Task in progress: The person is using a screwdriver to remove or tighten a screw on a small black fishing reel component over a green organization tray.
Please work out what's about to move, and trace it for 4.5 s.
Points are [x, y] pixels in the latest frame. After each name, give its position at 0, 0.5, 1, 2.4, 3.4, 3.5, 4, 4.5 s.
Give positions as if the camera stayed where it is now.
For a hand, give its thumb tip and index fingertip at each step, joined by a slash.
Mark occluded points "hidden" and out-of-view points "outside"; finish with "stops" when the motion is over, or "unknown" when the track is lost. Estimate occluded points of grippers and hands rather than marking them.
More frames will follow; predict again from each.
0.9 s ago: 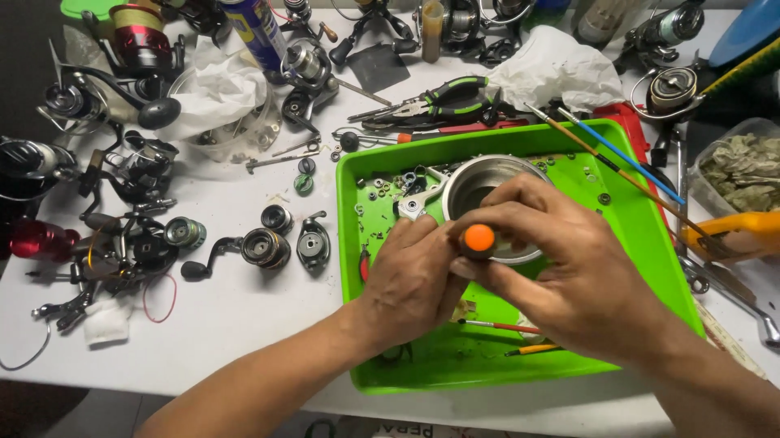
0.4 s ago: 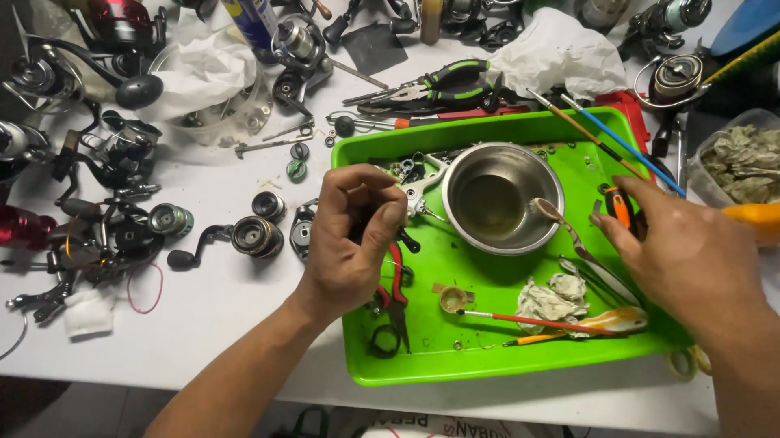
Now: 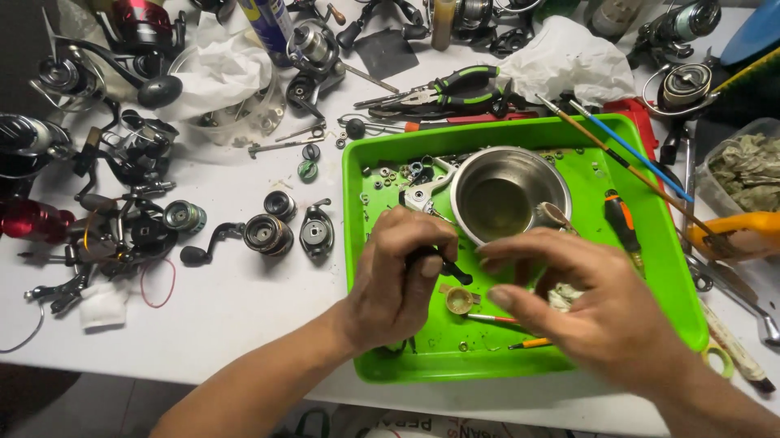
small black fishing reel component: [436, 259] [432, 291] [451, 240] [444, 243] [373, 169] [371, 167] [364, 162] [361, 161]
left hand: [433, 265]/[442, 240] [440, 301]/[461, 288] [474, 262]/[478, 218] [462, 263]/[473, 222] [367, 176]/[380, 136] [367, 175]/[373, 132] [351, 167]/[371, 133] [349, 166]/[365, 130]
right hand: [493, 298]/[481, 259] [455, 294]/[448, 287] [475, 266]/[472, 255] [507, 256]/[469, 251] [554, 195]/[544, 191] [542, 206]/[541, 192] [534, 215]/[536, 206] [534, 227]/[532, 212]

